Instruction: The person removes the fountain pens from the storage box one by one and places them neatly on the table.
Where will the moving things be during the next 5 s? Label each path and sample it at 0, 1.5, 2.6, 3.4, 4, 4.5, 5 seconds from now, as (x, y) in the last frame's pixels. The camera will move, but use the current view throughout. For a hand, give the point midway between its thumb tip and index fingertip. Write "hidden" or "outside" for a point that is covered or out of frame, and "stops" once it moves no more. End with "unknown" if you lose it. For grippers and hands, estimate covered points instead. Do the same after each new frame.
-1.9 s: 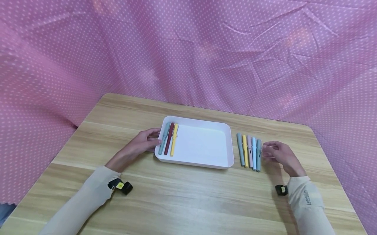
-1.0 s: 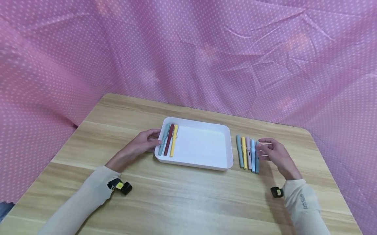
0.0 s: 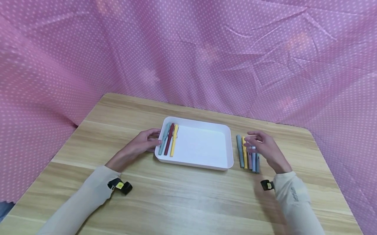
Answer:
right hand: (245, 135) (213, 126) (189, 127) (178, 133) (174, 137) stops

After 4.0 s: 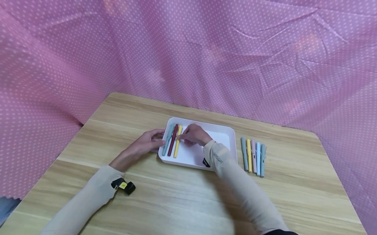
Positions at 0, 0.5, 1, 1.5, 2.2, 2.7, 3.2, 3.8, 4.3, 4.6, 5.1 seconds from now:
yellow fountain pen: (178, 142) (178, 142) (182, 141) (182, 140) (184, 139) (189, 134) (199, 131) (217, 131) (237, 135) (246, 138) (258, 145)
right hand: (178, 138) (177, 139) (179, 139) (179, 139) (181, 138) (185, 133) (194, 129) (214, 129) (233, 132) (243, 135) (255, 143)

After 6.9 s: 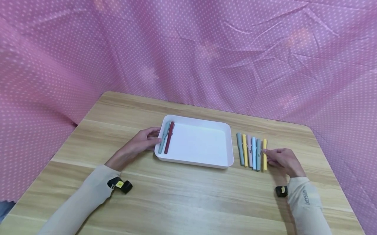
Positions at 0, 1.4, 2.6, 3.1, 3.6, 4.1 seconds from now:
right hand: (261, 153) (260, 156) (251, 145) (241, 137) (232, 129) (220, 128)

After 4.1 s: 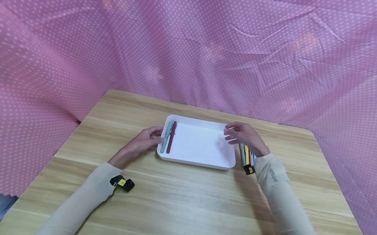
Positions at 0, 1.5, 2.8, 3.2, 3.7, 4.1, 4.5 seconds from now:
dark red fountain pen: (171, 137) (171, 137) (174, 138) (176, 138) (177, 138) (180, 135) (183, 131)
right hand: (223, 129) (182, 131) (174, 135) (174, 136) (174, 136) (176, 133) (179, 129)

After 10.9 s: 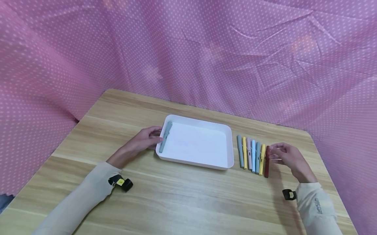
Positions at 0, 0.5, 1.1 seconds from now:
right hand: (267, 148) (262, 139) unknown

